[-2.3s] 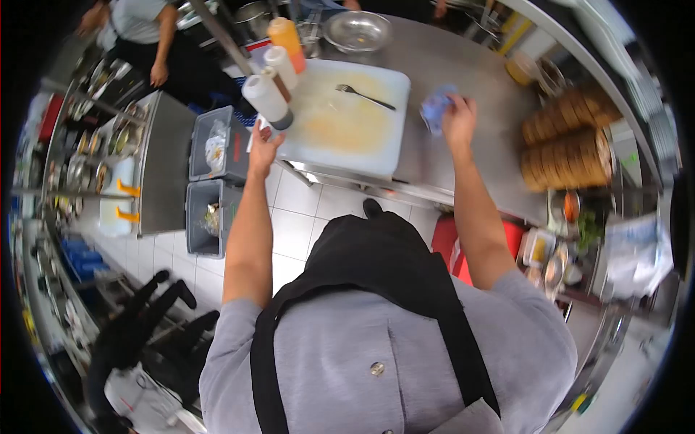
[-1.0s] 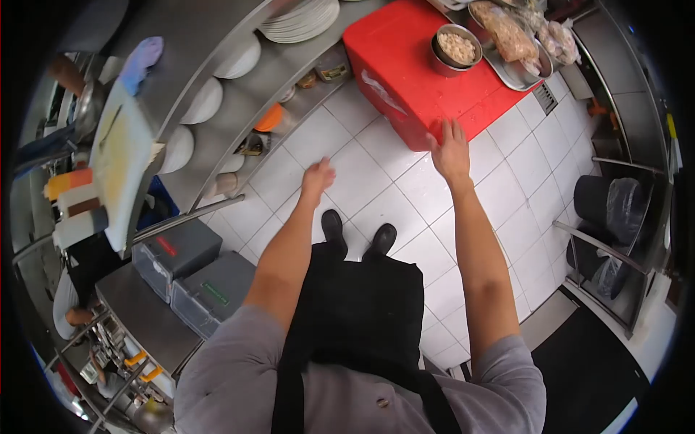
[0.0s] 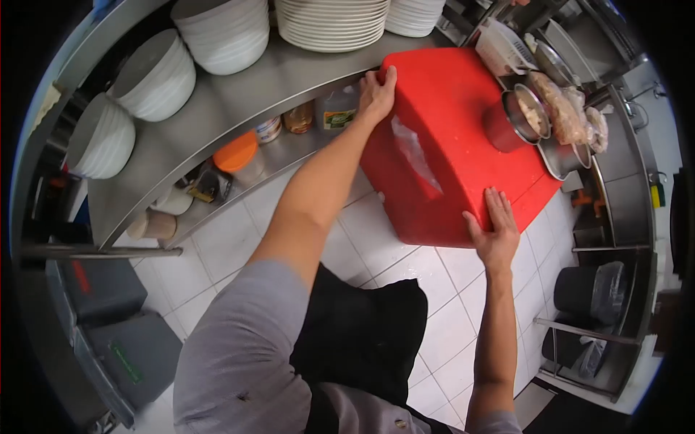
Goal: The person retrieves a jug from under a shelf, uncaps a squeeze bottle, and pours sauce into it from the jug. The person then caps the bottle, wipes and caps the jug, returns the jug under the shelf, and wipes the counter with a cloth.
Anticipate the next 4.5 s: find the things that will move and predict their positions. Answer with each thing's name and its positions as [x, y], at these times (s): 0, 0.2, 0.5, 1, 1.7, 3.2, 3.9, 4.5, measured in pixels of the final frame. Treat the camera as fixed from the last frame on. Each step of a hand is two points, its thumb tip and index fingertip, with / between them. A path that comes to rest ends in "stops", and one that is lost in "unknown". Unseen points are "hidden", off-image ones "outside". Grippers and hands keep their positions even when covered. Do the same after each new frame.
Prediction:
translucent plastic sauce jug: [339, 106] [339, 106] [339, 106] [339, 106] [339, 106] [367, 189] hidden hidden
red cooler box: [456, 146] [455, 146] [454, 148] [495, 184] [452, 165] stops
left hand: [390, 62]/[371, 67] [422, 59]/[398, 51] [420, 61]/[395, 56] [459, 137]/[434, 117] [389, 152]/[379, 152] [383, 180]/[363, 180] unknown
right hand: [465, 213]/[487, 189] [482, 207]/[499, 200] [497, 221]/[505, 210] [550, 254]/[549, 241] [480, 204]/[498, 174] [447, 125]/[447, 116] unknown

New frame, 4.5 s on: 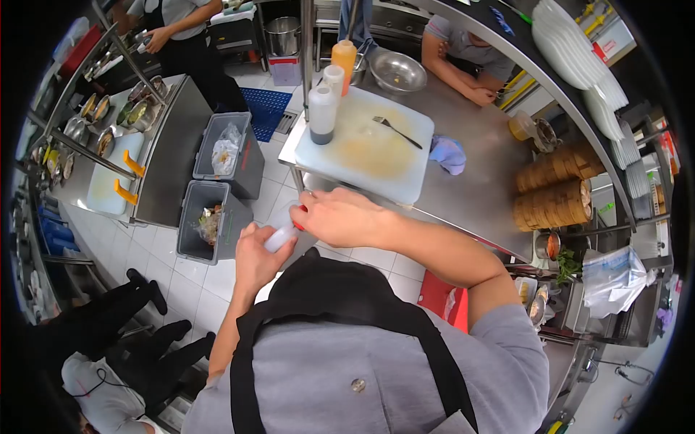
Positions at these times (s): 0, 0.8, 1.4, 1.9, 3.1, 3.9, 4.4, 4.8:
translucent plastic sauce jug: [288, 232] [300, 209] [322, 170] [346, 148] [349, 145] [211, 154] [188, 156] [186, 158]
red jug cap: [300, 218] [354, 178] [383, 158] stops
translucent squeeze bottle of dark sauce: [321, 115] [321, 115] [321, 115] [321, 115] [255, 118] [157, 188] [147, 194] [148, 196]
left hand: [292, 244]/[277, 239] [299, 204]/[285, 202] [324, 168]/[326, 163] [372, 145]/[369, 146] [271, 118]/[252, 106] [165, 192]/[151, 180] [155, 198]/[141, 188] [157, 201]/[142, 190]
right hand: [313, 228]/[313, 213] [318, 174]/[306, 173] [380, 166]/[387, 145] [356, 166]/[371, 140] [348, 122]/[353, 111] [171, 153]/[167, 139] [145, 166]/[141, 156] [140, 173]/[137, 166]

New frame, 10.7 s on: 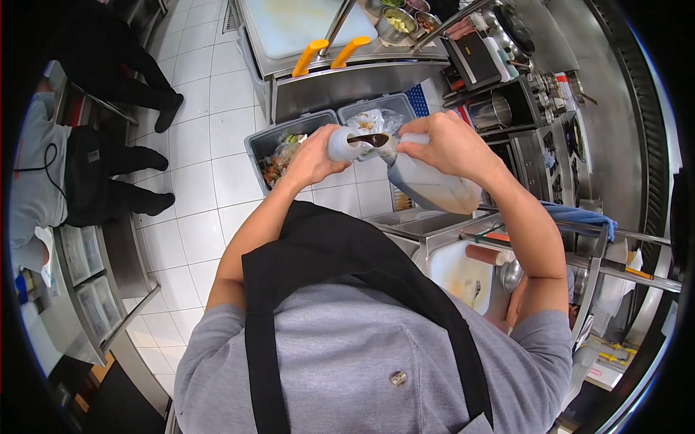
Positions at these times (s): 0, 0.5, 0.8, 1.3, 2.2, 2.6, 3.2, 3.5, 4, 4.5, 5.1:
translucent plastic sauce jug: [432, 176] [431, 175] [431, 175] [431, 175] [429, 176] [429, 176] [428, 176] [428, 176] [420, 176] [433, 178] [479, 336]
translucent squeeze bottle of dark sauce: [344, 144] [344, 144] [344, 143] [343, 143] [344, 143] [344, 144] [346, 143] [348, 143] [346, 139] [370, 136] [477, 254]
left hand: [346, 165]/[342, 131] [347, 163]/[341, 130] [347, 163]/[341, 130] [347, 163]/[340, 129] [348, 162]/[341, 129] [349, 163]/[340, 129] [351, 163]/[341, 128] [354, 164]/[343, 127] [355, 161]/[342, 123] [380, 163]/[372, 120] [476, 276]/[487, 250]

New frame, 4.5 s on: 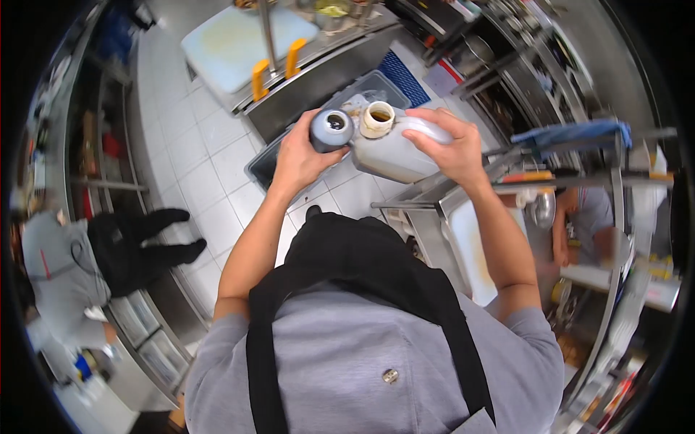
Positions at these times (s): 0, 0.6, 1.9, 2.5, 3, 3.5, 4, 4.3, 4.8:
translucent plastic sauce jug: [399, 146] [516, 289] [523, 307] hidden hidden hidden hidden hidden hidden
translucent squeeze bottle of dark sauce: [330, 130] [486, 205] [499, 228] hidden hidden hidden hidden hidden hidden
white squeeze bottle cap: hidden hidden [453, 250] hidden hidden [129, 195] hidden hidden hidden
left hand: [346, 152]/[324, 115] [492, 227]/[495, 197] [452, 255]/[463, 236] [242, 290]/[236, 286] [210, 294]/[209, 295] [128, 191]/[131, 195] [129, 189]/[132, 195] [105, 155]/[108, 161] [121, 171]/[124, 180]
right hand: [406, 137]/[410, 117] [527, 291]/[533, 289] [536, 319]/[537, 322] [435, 200]/[428, 199] [172, 127]/[173, 132] [100, 77]/[104, 80] [84, 81]/[87, 82] [71, 92]/[73, 92] [74, 86]/[77, 85]

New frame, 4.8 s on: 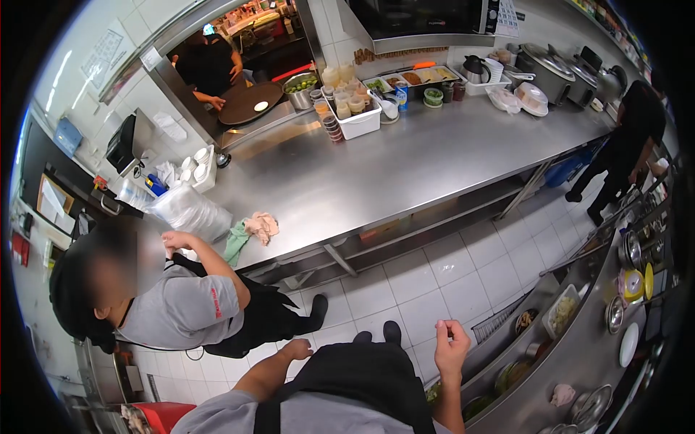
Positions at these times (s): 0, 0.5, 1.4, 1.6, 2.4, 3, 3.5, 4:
left hand: [313, 354]/[309, 348] [352, 349]/[349, 342] [279, 412]/[283, 416] [270, 427]/[274, 432] [212, 422]/[214, 420] [196, 431]/[200, 433] [183, 421]/[188, 423] [158, 401]/[161, 402]
right hand: [442, 322]/[440, 327] [442, 313]/[442, 317] [216, 407]/[218, 404] [198, 432]/[199, 428] [129, 392]/[132, 391] [116, 405]/[117, 403] [107, 393]/[108, 391] [93, 367]/[94, 365]

